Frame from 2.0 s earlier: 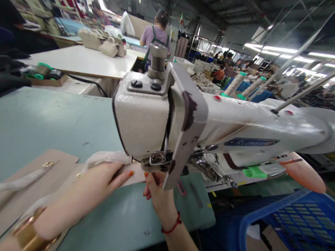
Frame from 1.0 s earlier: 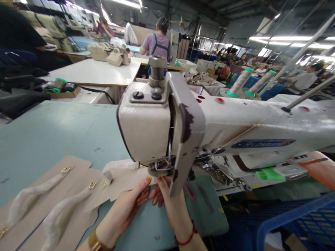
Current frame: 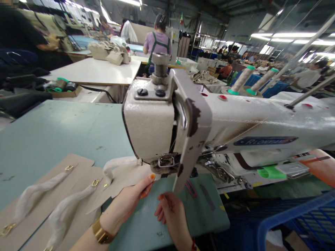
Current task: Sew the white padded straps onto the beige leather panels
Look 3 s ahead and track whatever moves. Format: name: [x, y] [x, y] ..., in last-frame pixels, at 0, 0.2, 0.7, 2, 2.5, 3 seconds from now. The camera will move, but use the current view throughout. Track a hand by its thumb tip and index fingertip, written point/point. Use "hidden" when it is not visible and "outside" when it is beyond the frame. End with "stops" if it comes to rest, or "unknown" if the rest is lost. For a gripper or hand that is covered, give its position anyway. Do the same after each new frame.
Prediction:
beige leather panel with white padded strap: [121, 179] [122, 177] [122, 174] [132, 205] [126, 210] [156, 214]
left hand: [151, 175]/[145, 193] [151, 172]/[146, 186] [152, 167]/[146, 181] [138, 183]/[137, 181] unknown
right hand: [162, 194]/[158, 201] [160, 198]/[155, 204] [161, 201]/[156, 205] [158, 179]/[148, 176] [149, 176]/[144, 191] [158, 181]/[162, 196]

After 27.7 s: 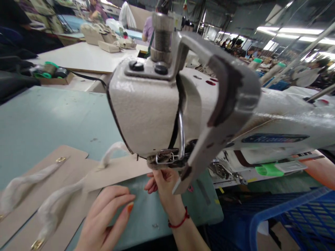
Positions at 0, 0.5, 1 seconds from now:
beige leather panel with white padded strap: [119, 170] [111, 170] [109, 169]
left hand: [129, 204]/[135, 194] [146, 167]/[147, 177] [148, 163]/[142, 176]
right hand: [154, 164]/[147, 177] [154, 164]/[148, 176] [161, 192]/[157, 203]

